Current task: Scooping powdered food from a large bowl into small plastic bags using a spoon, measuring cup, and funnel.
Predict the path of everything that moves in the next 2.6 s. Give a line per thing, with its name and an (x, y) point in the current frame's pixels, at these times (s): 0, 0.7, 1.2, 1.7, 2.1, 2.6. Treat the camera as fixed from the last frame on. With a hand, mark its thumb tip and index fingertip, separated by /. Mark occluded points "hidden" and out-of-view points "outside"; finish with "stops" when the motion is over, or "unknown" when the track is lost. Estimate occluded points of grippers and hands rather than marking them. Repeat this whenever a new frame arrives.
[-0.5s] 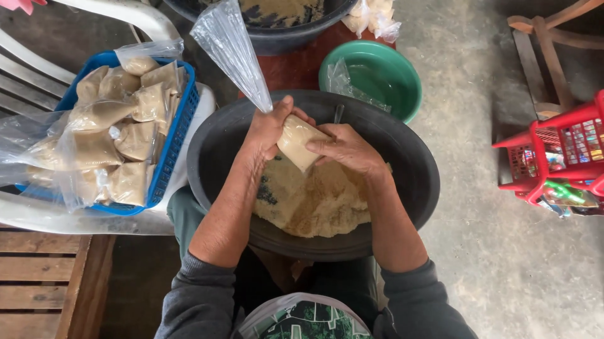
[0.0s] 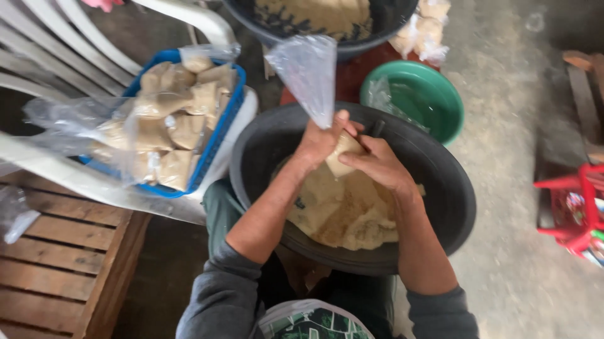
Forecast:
clear plastic bag filled with tan powder: (342, 153) (340, 153) (218, 73) (186, 79) stops
left hand: (347, 111)/(360, 131) (345, 128)/(342, 144) (201, 51)/(201, 59) (174, 69)/(178, 74) (156, 78)/(155, 66) (338, 100)/(333, 73)
right hand: (338, 158)/(343, 146) (333, 181)/(338, 156) (338, 164)/(340, 148) (338, 165)/(343, 153) (340, 169)/(344, 154) (358, 163)/(354, 137)

